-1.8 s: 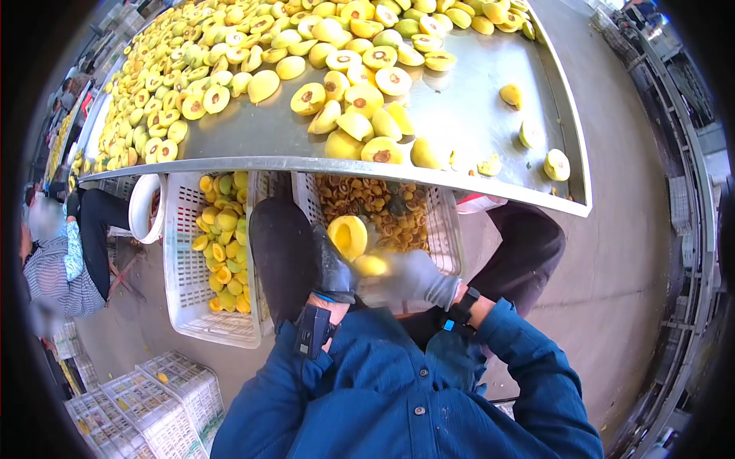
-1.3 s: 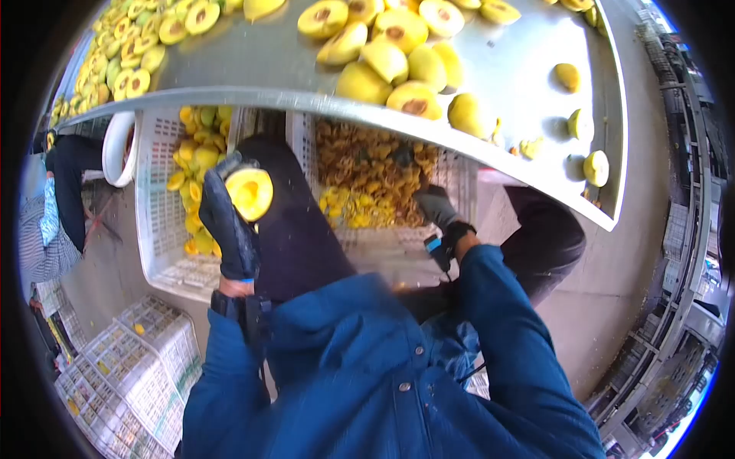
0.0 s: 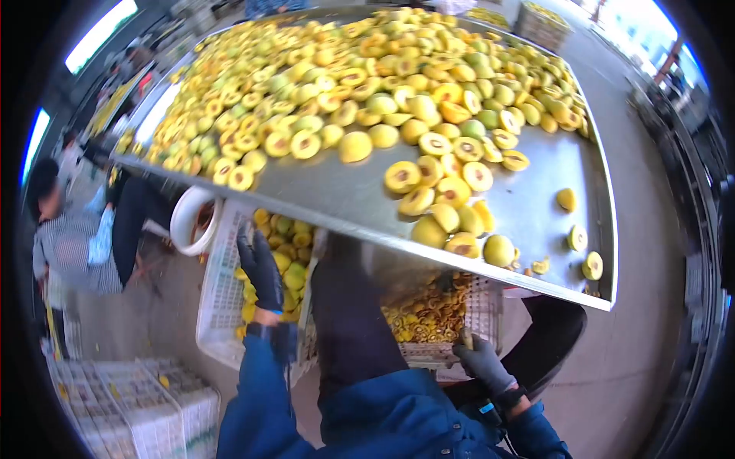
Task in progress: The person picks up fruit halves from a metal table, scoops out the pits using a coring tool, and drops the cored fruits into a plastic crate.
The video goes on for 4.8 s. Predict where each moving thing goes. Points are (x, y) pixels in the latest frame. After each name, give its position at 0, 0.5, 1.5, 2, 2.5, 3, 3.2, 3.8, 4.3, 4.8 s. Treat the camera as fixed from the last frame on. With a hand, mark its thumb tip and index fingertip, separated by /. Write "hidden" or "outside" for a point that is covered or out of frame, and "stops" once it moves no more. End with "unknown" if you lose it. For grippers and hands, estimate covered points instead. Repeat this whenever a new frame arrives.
wooden-handled coring tool: (466, 337) (475, 334) (461, 339) (477, 363) (453, 369) (447, 372) (455, 351) (463, 345) (449, 332) (465, 354)
yellow peach half: (402, 177) (406, 176) (480, 335) (506, 350) (498, 367) (509, 375) (497, 329) (372, 298) (341, 312) hidden
left hand: (263, 234)/(257, 220) (408, 178)/(394, 161) (457, 323)/(466, 277) (496, 346)/(499, 293) (485, 354)/(495, 330) (500, 356)/(510, 346) (478, 302)/(499, 286) (358, 289)/(377, 266) (318, 309)/(327, 285) (420, 209)/(419, 182)
right hand: (456, 348)/(458, 347) (468, 344)/(471, 339) (462, 358)/(468, 338) (470, 387)/(467, 371) (457, 393)/(459, 378) (445, 387)/(443, 373) (458, 366)/(455, 351) (452, 362)/(461, 351) (434, 352)/(452, 324) (456, 363)/(465, 352)

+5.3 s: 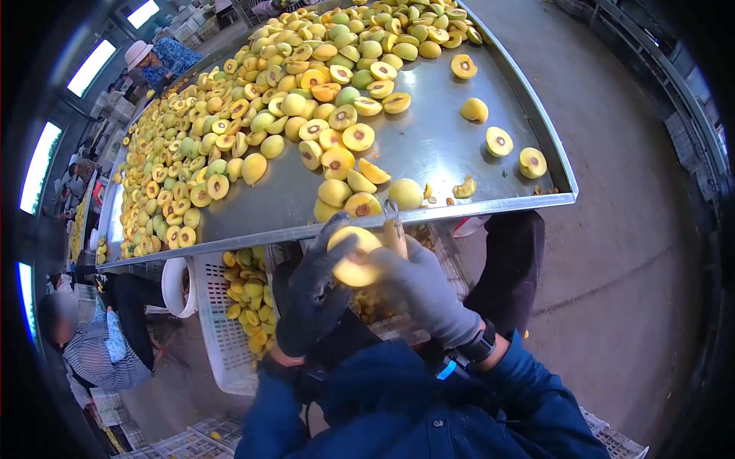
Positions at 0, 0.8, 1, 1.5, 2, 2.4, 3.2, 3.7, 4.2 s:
wooden-handled coring tool: (394, 233) (381, 312) (379, 311) (383, 314) (386, 308) (385, 317) (396, 331) (385, 328) (377, 316)
yellow peach half: (355, 256) (359, 314) (360, 309) (367, 305) (362, 301) (367, 312) (384, 317) (380, 313) (358, 285)
left hand: (344, 269)/(341, 231) (333, 305)/(324, 251) (318, 308)/(319, 249) (334, 282)/(342, 252) (324, 299)/(350, 258) (324, 302)/(364, 272) (363, 303)/(384, 274) (334, 300)/(380, 280) (312, 271)/(359, 255)
right hand: (374, 253)/(371, 247) (396, 329)/(400, 319) (394, 333)/(381, 308) (396, 332)/(408, 318) (385, 331)/(402, 317) (394, 330)/(405, 321) (392, 352)/(394, 345) (385, 352)/(390, 335) (381, 344)/(376, 342)

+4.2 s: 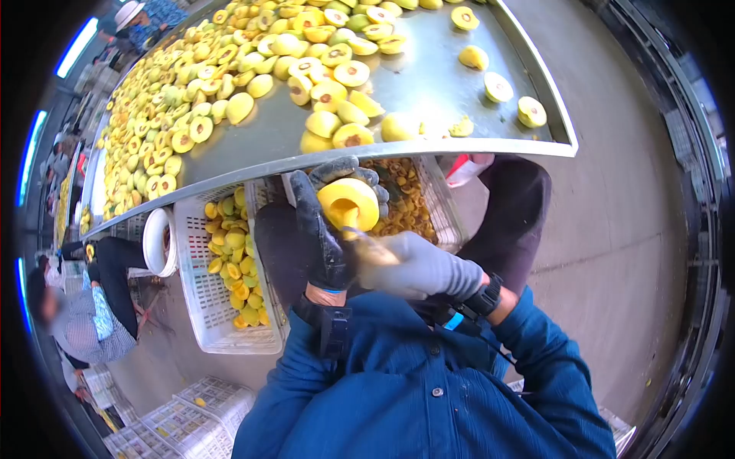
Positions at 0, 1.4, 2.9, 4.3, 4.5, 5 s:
wooden-handled coring tool: (367, 247) (372, 192) (371, 264) (366, 216) (398, 221) (420, 229)
yellow peach half: (323, 123) (312, 151) (355, 235) (300, 235) (213, 249) hidden
yellow peach half: (316, 141) (316, 141) (316, 141) (316, 141) (316, 141) (320, 115)
left hand: (296, 187)/(350, 174) (299, 139)/(300, 126) (296, 207)/(361, 188) (290, 234)/(284, 202) (222, 234)/(206, 220) (330, 130)/(322, 105)
right hand: (372, 279)/(366, 278) (368, 210)/(385, 193) (372, 297)/(366, 282) (355, 234)/(353, 242) (384, 242)/(382, 244) (408, 243)/(409, 242)

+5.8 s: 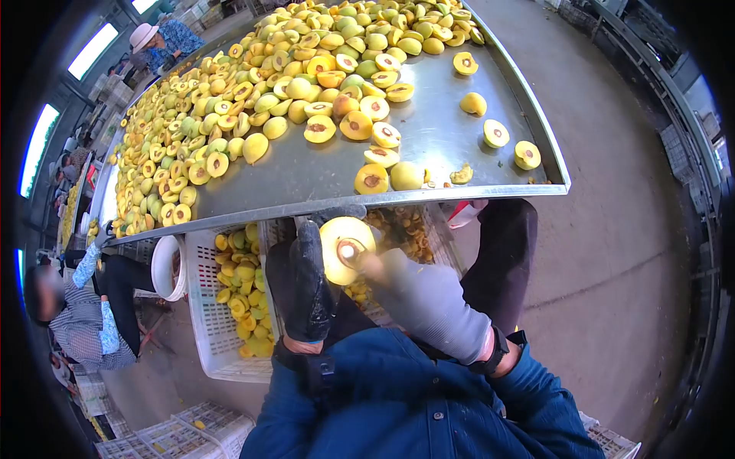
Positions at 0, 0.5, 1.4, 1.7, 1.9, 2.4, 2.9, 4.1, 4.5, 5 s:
wooden-handled coring tool: (366, 263) (380, 287) (371, 290) (371, 291) (366, 299) (411, 272) (418, 282) (379, 276) stops
yellow peach half: (346, 249) (358, 270) (364, 269) (369, 265) (362, 268) (294, 263) hidden hidden hidden hidden
yellow peach half: (372, 180) (372, 180) (372, 180) (372, 180) (372, 180) (372, 180) (373, 179) (364, 263) stops
left hand: (314, 234)/(326, 212) (342, 241)/(365, 240) (319, 241)/(360, 227) (328, 242)/(359, 231) (325, 251)/(357, 230) (253, 253)/(283, 230) (364, 180)/(357, 164) (324, 248)/(356, 218) (335, 254)/(350, 223) (340, 241)/(354, 224)
right hand: (365, 279)/(388, 273) (382, 317)/(383, 305) (373, 320)/(376, 300) (370, 313)/(372, 299) (363, 329)/(364, 333) (413, 282)/(423, 274) (414, 291)/(423, 283) (384, 295)/(397, 286) (385, 301)/(396, 289) (390, 298)/(399, 283)

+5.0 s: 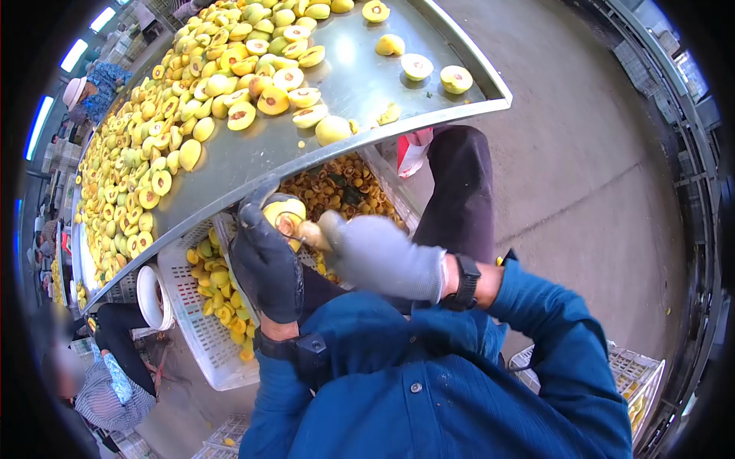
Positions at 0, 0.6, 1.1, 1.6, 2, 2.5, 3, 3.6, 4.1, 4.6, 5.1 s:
wooden-handled coring tool: (310, 234) (304, 233) (317, 230) (306, 245) (318, 256) (322, 270) (315, 275) (324, 248) (336, 236) (373, 228) (384, 213)
yellow peach half: (284, 220) (286, 216) (257, 221) (261, 240) (284, 235) (289, 245) (281, 250) (302, 210) (276, 191) hidden hidden
yellow peach half: (333, 131) (333, 131) (333, 131) (333, 131) (333, 131) (333, 131) (333, 131) (333, 131) (333, 131) (333, 131) (344, 106)
left hand: (249, 208)/(269, 190) (246, 209)/(267, 191) (240, 219)/(259, 186) (220, 231)/(271, 205) (264, 223)/(282, 213) (250, 228)/(299, 216) (237, 230)/(294, 228) (254, 195)/(300, 187) (236, 191)/(270, 167) (232, 181)/(221, 173) (351, 109)/(343, 94)
right hand: (328, 256)/(333, 238) (317, 262)/(325, 245) (319, 252)/(328, 235) (322, 255)/(330, 246) (326, 277)/(329, 263) (326, 294)/(323, 278) (321, 310)/(328, 305) (327, 272)/(335, 271) (336, 250)/(341, 253) (375, 238)/(383, 230) (380, 223)/(389, 217)

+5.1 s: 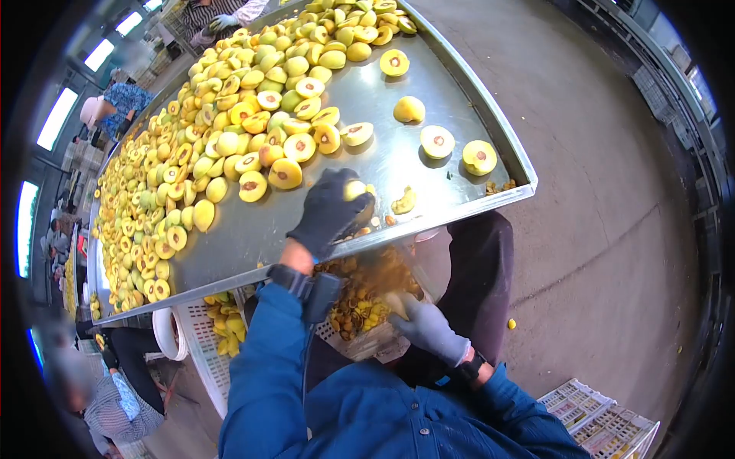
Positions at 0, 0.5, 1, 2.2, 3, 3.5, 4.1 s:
wooden-handled coring tool: (395, 304) (327, 324) (318, 343) (328, 348) (333, 347) (339, 368) (340, 378)
yellow peach half: (357, 193) (306, 302) (291, 342) (297, 341) (305, 340) (312, 359) (316, 369)
left hand: (365, 200)/(357, 179) (304, 307)/(278, 274) (253, 338)/(277, 315) (268, 343)/(289, 316) (274, 351)/(292, 320) (275, 363)/(310, 327) (269, 375)/(319, 346)
right hand: (391, 315)/(401, 307) (334, 340)/(342, 329) (331, 358)/(338, 350) (329, 366)/(345, 357) (340, 366)/(350, 350) (342, 392)/(346, 373) (341, 402)/(338, 383)

